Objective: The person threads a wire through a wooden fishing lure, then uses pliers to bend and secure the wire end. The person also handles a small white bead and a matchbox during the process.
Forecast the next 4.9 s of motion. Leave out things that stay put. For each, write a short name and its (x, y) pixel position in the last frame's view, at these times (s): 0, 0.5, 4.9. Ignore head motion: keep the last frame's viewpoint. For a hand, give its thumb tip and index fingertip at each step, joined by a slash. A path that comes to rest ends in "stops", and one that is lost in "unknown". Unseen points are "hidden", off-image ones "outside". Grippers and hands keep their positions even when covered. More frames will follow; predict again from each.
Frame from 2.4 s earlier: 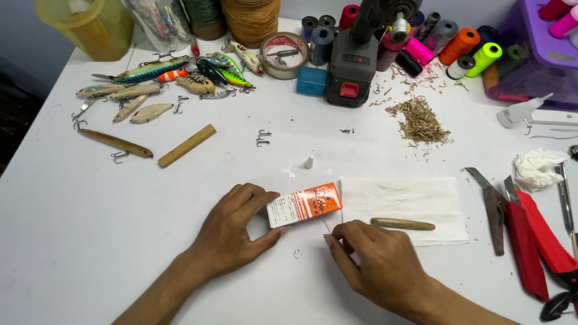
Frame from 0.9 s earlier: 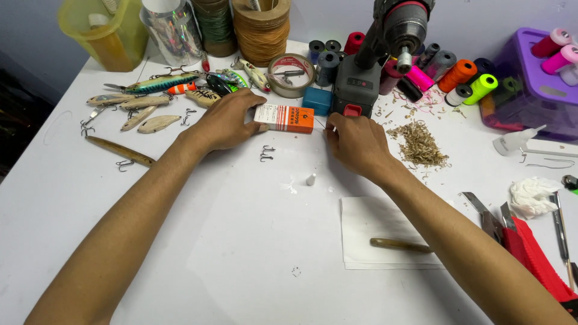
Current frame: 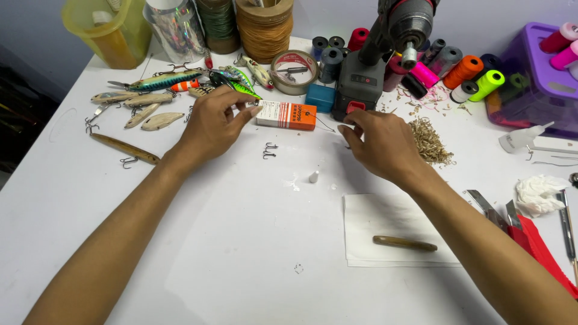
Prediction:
left hand: (257, 109)/(254, 100) (232, 141)/(214, 167) (332, 152)/(344, 127)
right hand: (345, 130)/(345, 122) (513, 181)/(515, 178) unknown

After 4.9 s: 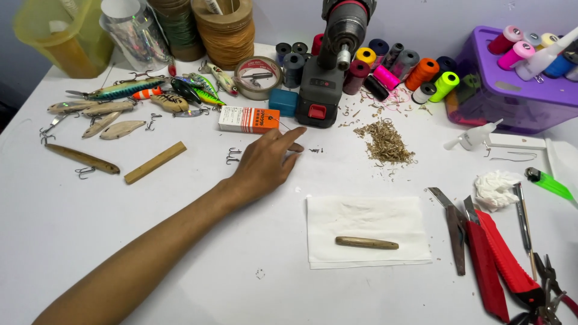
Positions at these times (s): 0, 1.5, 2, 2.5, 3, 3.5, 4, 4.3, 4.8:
black and green cutting pliers: hidden outside outside (567, 227) (564, 229) stops
left hand: (295, 156)/(305, 130) (305, 154)/(318, 135) (303, 156)/(318, 136) (302, 156)/(318, 133) (304, 151)/(321, 131) (300, 149)/(319, 128) (304, 145)/(319, 128) (307, 149)/(324, 128) (303, 146)/(319, 129)

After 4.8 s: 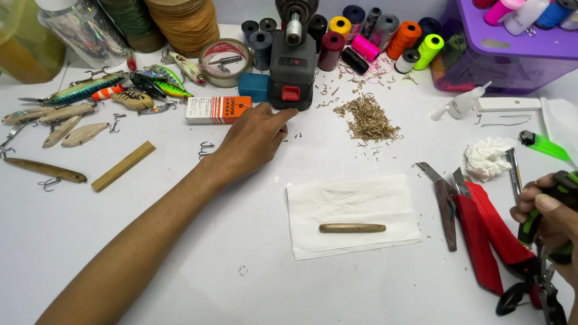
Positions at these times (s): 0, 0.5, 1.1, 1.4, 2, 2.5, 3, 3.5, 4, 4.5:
black and green cutting pliers: (560, 195) (560, 195) (559, 194) (560, 194) (559, 195) (557, 194) (495, 192) (400, 191) (390, 188) (411, 179)
tiny metal piece: hidden hidden hidden hidden hidden hidden (332, 165) (345, 180) (341, 173) (351, 181)
left hand: (280, 132)/(295, 112) (277, 131)/(292, 107) (282, 133)/(297, 109) (290, 135)/(304, 113) (291, 134)/(305, 111) (301, 128)/(298, 107) (327, 167)/(326, 145) (338, 179)/(336, 159) (331, 173)/(334, 159) (338, 183)/(342, 161)
right hand: (539, 199)/(536, 182) (538, 198)/(535, 182) (537, 197)/(534, 181) (538, 198)/(535, 182) (537, 197)/(533, 182) (536, 200)/(535, 184) (459, 213)/(458, 197) (359, 200)/(361, 184) (353, 191)/(361, 175) (360, 179)/(368, 184)

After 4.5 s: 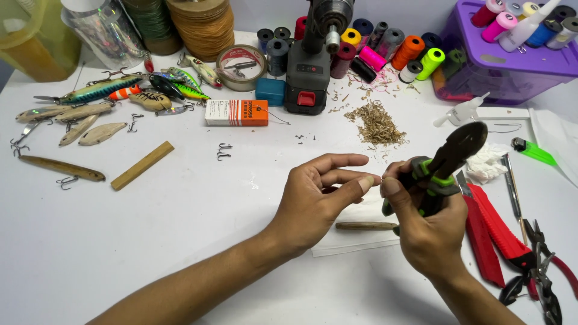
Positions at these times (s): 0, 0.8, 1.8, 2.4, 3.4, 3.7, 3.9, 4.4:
black and green cutting pliers: (435, 178) (421, 172) (414, 203) (399, 240) (393, 241) stops
tiny metal piece: (379, 180) (384, 185) (362, 176) (347, 211) (355, 222) stops
left hand: (370, 180)/(368, 162) (375, 193)/(382, 173) (354, 179)/(354, 152) (339, 214)/(340, 191) (347, 223)/(350, 197) stops
right hand: (387, 178)/(393, 182) (391, 192)/(391, 176) (400, 218)/(394, 206) (385, 250)/(405, 253) (384, 260)/(403, 260) (386, 257)/(405, 259) (385, 258)/(404, 259) (384, 259)/(406, 254)

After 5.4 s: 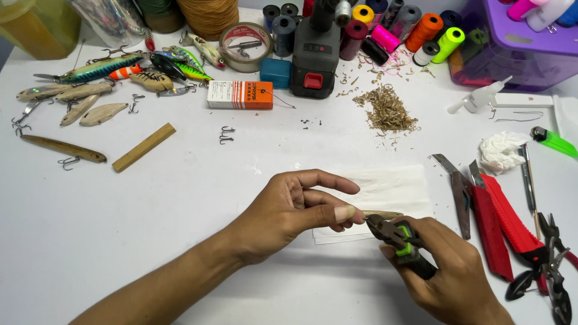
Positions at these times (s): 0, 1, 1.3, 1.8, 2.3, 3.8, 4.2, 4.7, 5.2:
black and green cutting pliers: (402, 242) (461, 211) (464, 208) (460, 206) (459, 206) (373, 151) (354, 138) stops
left hand: (349, 211)/(357, 192) (350, 212)/(356, 201) (354, 235)/(359, 233) (365, 221)/(367, 217) (358, 201)/(362, 193) (284, 154)/(287, 148) (281, 145)/(282, 142) (292, 139)/(297, 131) (299, 135)/(307, 123)
right hand: (388, 249)/(392, 219) (439, 216)/(457, 215) (442, 211)/(459, 209) (439, 210)/(456, 210) (439, 210)/(457, 215) (372, 167)/(402, 172) (357, 154)/(376, 148) (360, 157)/(382, 148) (360, 153)/(382, 147)

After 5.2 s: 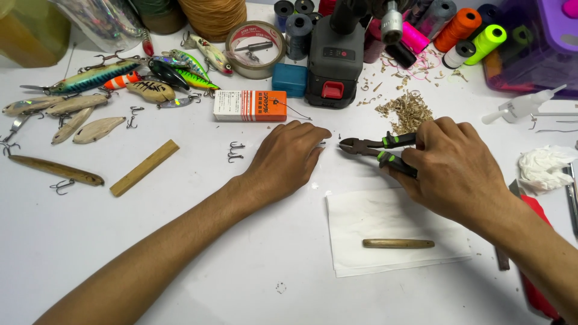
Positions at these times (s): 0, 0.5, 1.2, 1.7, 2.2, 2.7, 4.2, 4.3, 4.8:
black and green cutting pliers: (384, 151) (379, 151) (410, 150) (420, 159) (420, 190) (424, 225) (445, 261) (444, 263) (436, 263)
tiny metal piece: hidden hidden hidden hidden (351, 162) (375, 209) (417, 239) (415, 237) (408, 241)
left hand: (318, 149)/(328, 136) (327, 151)/(341, 132) (314, 137)/(332, 125) (295, 145)/(324, 143) (349, 161)/(353, 139) (371, 213)/(374, 186) (413, 251)/(412, 228) (409, 243)/(412, 228) (401, 244)/(408, 239)
right hand: (387, 170)/(412, 163) (384, 173)/(406, 162) (408, 173)/(443, 173) (417, 182)/(449, 182) (415, 217)/(453, 220) (418, 254)/(453, 258) (427, 283)/(446, 282) (426, 282)/(446, 281) (421, 277)/(452, 288)

